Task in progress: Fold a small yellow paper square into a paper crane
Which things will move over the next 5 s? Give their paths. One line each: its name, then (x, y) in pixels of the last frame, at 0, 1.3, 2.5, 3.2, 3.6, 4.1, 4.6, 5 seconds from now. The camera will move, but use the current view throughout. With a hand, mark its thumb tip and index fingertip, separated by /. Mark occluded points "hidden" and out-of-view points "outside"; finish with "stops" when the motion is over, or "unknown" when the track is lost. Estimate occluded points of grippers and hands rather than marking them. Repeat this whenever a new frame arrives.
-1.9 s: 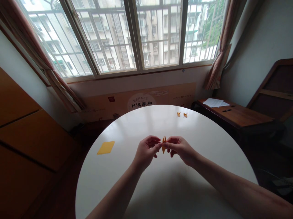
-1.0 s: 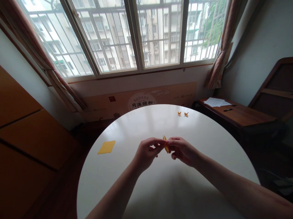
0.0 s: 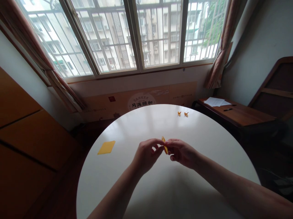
left hand: (163, 147)/(166, 146) (163, 144)/(163, 144) (161, 145)/(163, 141) (161, 145)/(162, 141) (162, 145)/(162, 143) (165, 143)/(166, 145) (165, 144)/(164, 148) (161, 143)/(162, 143)

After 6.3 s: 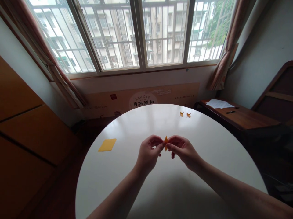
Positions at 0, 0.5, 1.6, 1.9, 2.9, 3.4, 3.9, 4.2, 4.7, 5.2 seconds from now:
left hand: (167, 142)/(164, 144) (168, 142)/(169, 142) (168, 142)/(168, 145) (168, 142)/(166, 145) (165, 145)/(172, 141) (168, 145)/(170, 147) (167, 145)/(167, 145) stops
right hand: (166, 146)/(166, 145) (166, 146)/(167, 144) (169, 143)/(167, 142) (169, 144)/(169, 143) (169, 141)/(172, 141) (169, 143)/(171, 141) (169, 144)/(169, 141) (168, 148)/(166, 143) (169, 146)/(168, 146) (169, 146)/(169, 145)

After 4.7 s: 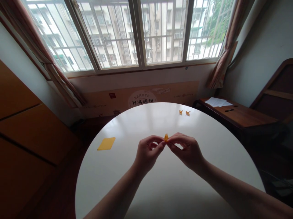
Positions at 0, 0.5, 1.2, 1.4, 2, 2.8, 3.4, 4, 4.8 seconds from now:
left hand: (166, 143)/(166, 143) (166, 143)/(166, 143) (166, 142)/(161, 143) (166, 142)/(161, 144) (165, 141)/(164, 141) (167, 139)/(166, 138) (165, 140)/(165, 139) (164, 141)/(164, 141) (165, 140)/(161, 140)

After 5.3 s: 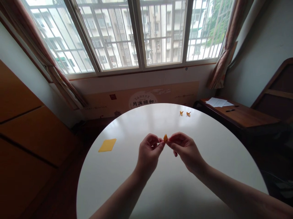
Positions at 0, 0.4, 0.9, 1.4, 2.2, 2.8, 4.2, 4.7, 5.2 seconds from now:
partly folded yellow paper crane: (165, 139) (165, 138) (167, 138) (166, 139) (167, 141) (170, 143) (167, 140) stops
left hand: (166, 141)/(159, 145) (166, 141)/(161, 142) (168, 142)/(167, 141) (167, 143)/(167, 142) (163, 144)/(167, 143) (165, 147)/(171, 147) (166, 142)/(161, 145) (165, 142)/(161, 144) (164, 142)/(167, 137)
right hand: (167, 142)/(170, 141) (166, 144)/(168, 141) (169, 143)/(171, 142) (167, 144)/(166, 141) (167, 144)/(166, 142) (168, 148)/(168, 144) (167, 145)/(173, 143) stops

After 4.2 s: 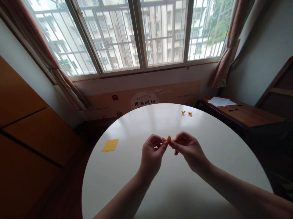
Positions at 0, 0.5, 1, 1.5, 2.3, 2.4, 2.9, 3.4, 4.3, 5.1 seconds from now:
left hand: (168, 142)/(163, 145) (167, 141)/(163, 144) (166, 142)/(169, 136) (167, 142)/(168, 142) (166, 141)/(169, 143) (166, 142)/(169, 144) (165, 144)/(165, 144) (167, 143)/(168, 146) stops
right hand: (169, 144)/(175, 143) (169, 145)/(174, 142) (168, 145)/(172, 144) (167, 145)/(171, 144) (170, 141)/(169, 141) (170, 140)/(169, 141) (169, 143)/(169, 141) (168, 142)/(166, 146) stops

